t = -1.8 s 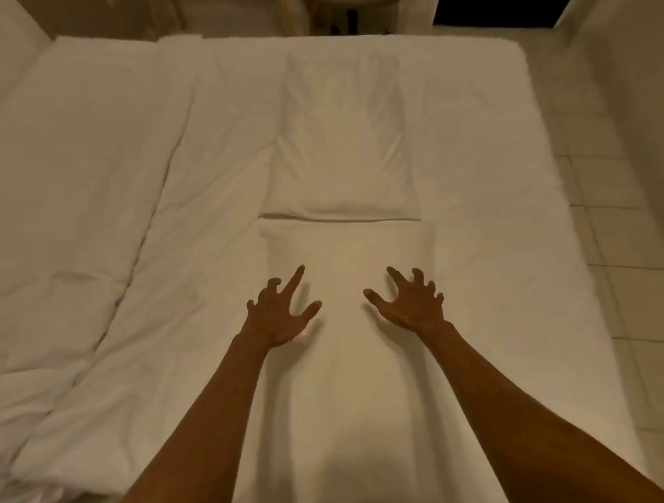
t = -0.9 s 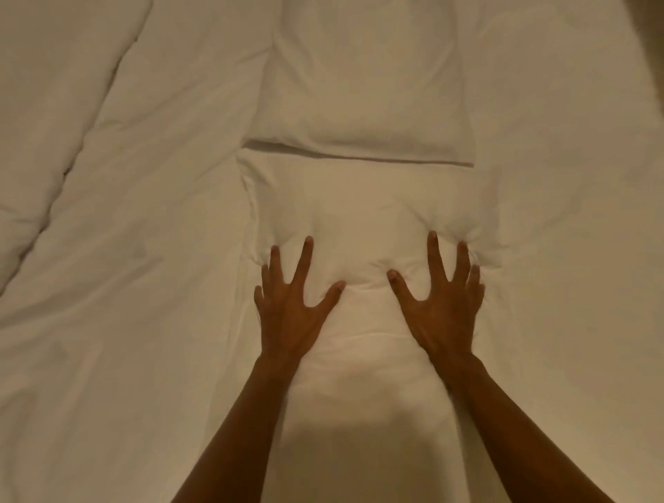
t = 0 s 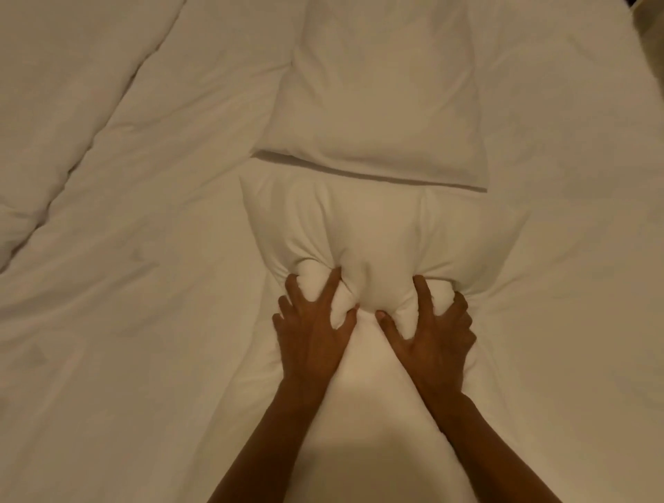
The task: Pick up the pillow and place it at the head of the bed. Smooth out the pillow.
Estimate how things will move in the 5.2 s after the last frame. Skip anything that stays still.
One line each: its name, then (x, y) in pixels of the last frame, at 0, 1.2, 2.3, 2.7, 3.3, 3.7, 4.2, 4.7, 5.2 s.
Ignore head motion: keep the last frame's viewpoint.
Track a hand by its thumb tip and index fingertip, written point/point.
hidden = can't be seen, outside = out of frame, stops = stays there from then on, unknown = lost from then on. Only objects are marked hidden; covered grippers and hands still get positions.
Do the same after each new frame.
white pillow: (367, 358) hidden hidden outside outside outside outside stops

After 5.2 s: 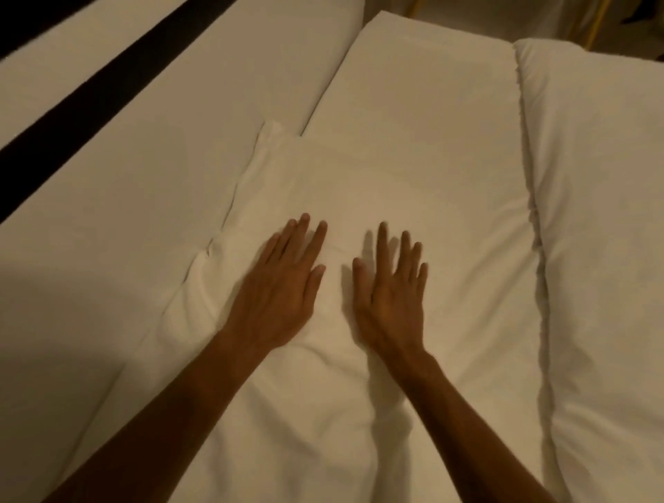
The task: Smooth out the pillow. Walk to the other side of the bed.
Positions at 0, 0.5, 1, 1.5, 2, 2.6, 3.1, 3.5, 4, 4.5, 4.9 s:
white pillow: (296, 306) (296, 306) (296, 306) (296, 306) (309, 341) (300, 372) (296, 390) stops
left hand: (315, 269)/(315, 230) (262, 336)/(265, 294) (239, 382)/(244, 337) (156, 448)/(155, 400) (185, 437)/(164, 405) (167, 466)/(143, 421) (182, 479)/(163, 416) (228, 477)/(189, 420) unknown
right hand: (361, 262)/(388, 227) (320, 340)/(344, 295) (310, 403)/(336, 353) (309, 468)/(388, 411) (319, 492)/(398, 445) outside/(414, 470) (342, 477)/(397, 425) outside/(398, 458) outside unknown

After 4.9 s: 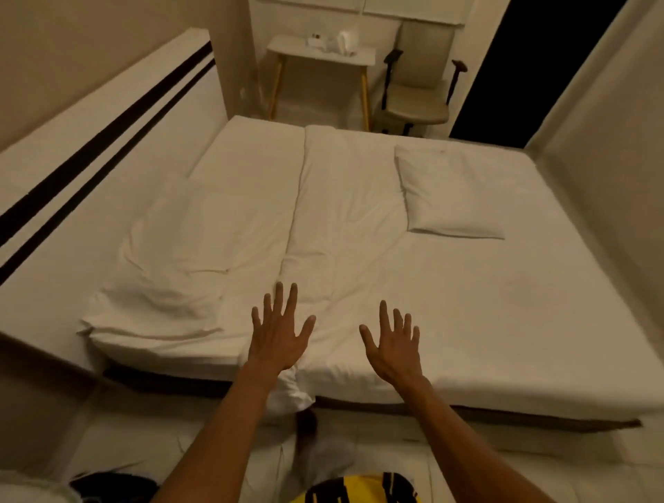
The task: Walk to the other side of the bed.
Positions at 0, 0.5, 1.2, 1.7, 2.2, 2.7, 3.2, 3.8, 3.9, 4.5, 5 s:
left hand: (314, 316)/(292, 284) (450, 444)/(415, 382) outside outside outside outside outside outside outside (633, 126)/(603, 131) (607, 96)/(581, 103)
right hand: (365, 326)/(386, 301) (495, 456)/(526, 434) outside outside outside outside outside outside outside (639, 131)/(635, 131) (598, 109)/(593, 108)

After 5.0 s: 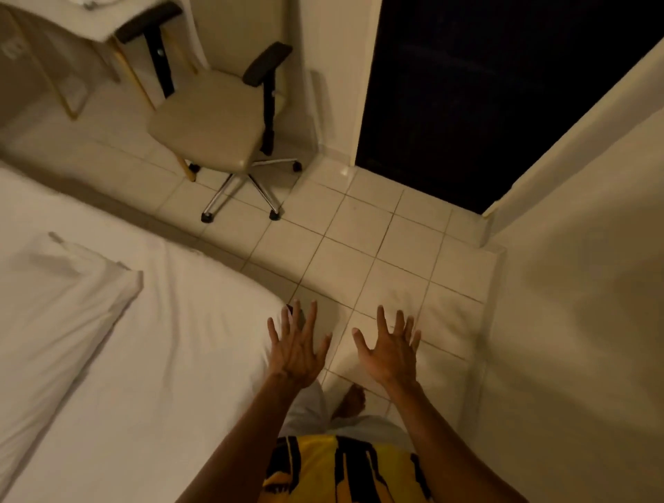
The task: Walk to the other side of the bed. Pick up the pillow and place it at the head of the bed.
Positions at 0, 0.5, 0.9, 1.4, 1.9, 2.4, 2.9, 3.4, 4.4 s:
left hand: (330, 334)/(312, 300) (312, 218)/(294, 209) (269, 170)/(249, 164) (204, 145)/(179, 150) (98, 170)/(75, 187) (21, 183)/(28, 230) outside/(10, 251) outside (26, 353)/(23, 382)
right hand: (355, 329)/(383, 305) (351, 212)/(366, 202) (290, 160)/(299, 145) (207, 126)/(210, 119) (119, 138)/(120, 131) (30, 169)/(22, 168) outside outside outside

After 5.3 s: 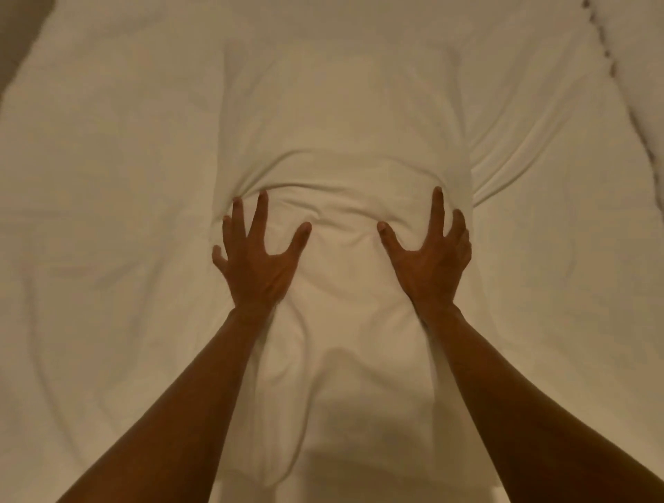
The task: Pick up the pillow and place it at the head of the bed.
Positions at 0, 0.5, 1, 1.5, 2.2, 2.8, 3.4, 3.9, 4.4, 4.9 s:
white pillow: (348, 244) (345, 253) (347, 231) (342, 236) (344, 227) (361, 256) hidden hidden hidden hidden
left hand: (307, 227)/(261, 195) (317, 222)/(245, 188) (316, 177)/(247, 145) (333, 203)/(276, 160) (314, 196)/(291, 172) (330, 233)/(329, 206) unknown
right hand: (385, 222)/(442, 192) (381, 219)/(449, 191) (373, 178)/(440, 146) (349, 206)/(413, 151) (348, 204)/(389, 171) (383, 233)/(391, 224) unknown

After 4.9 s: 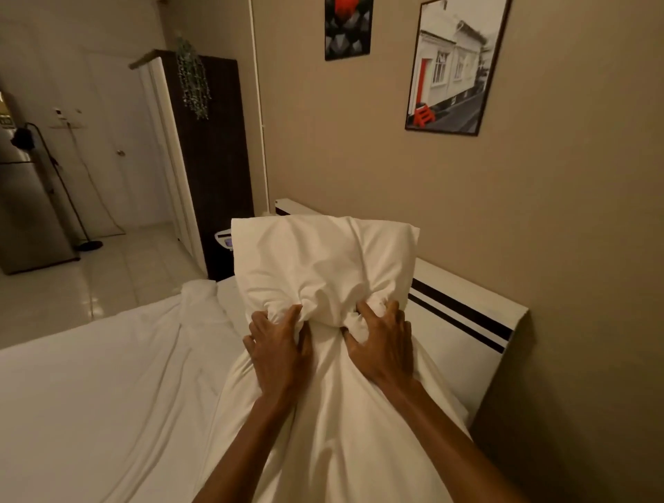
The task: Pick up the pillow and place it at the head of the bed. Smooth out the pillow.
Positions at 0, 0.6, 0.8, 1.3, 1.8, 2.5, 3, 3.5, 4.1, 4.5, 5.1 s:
white pillow: (329, 353) (387, 341) (387, 334) (387, 328) (380, 329) (371, 361) (371, 357) (369, 351) stops
left hand: (304, 323)/(296, 305) (364, 325)/(357, 315) (367, 322)/(359, 314) (368, 325)/(360, 322) (361, 329)/(354, 328) (352, 366)/(343, 366) (355, 357)/(345, 361) (340, 329)/(332, 326) (327, 342)/(322, 337) (330, 351)/(322, 345) (363, 372)/(346, 372)
right hand: (345, 332)/(357, 308) (395, 327)/(401, 312) (394, 322)/(399, 309) (387, 320)/(387, 309) (376, 322)/(376, 313) (367, 349)/(371, 344) (370, 345)/(373, 340) (349, 321)/(343, 317) (355, 324)/(354, 315) (361, 328)/(361, 318) (380, 351)/(379, 337)

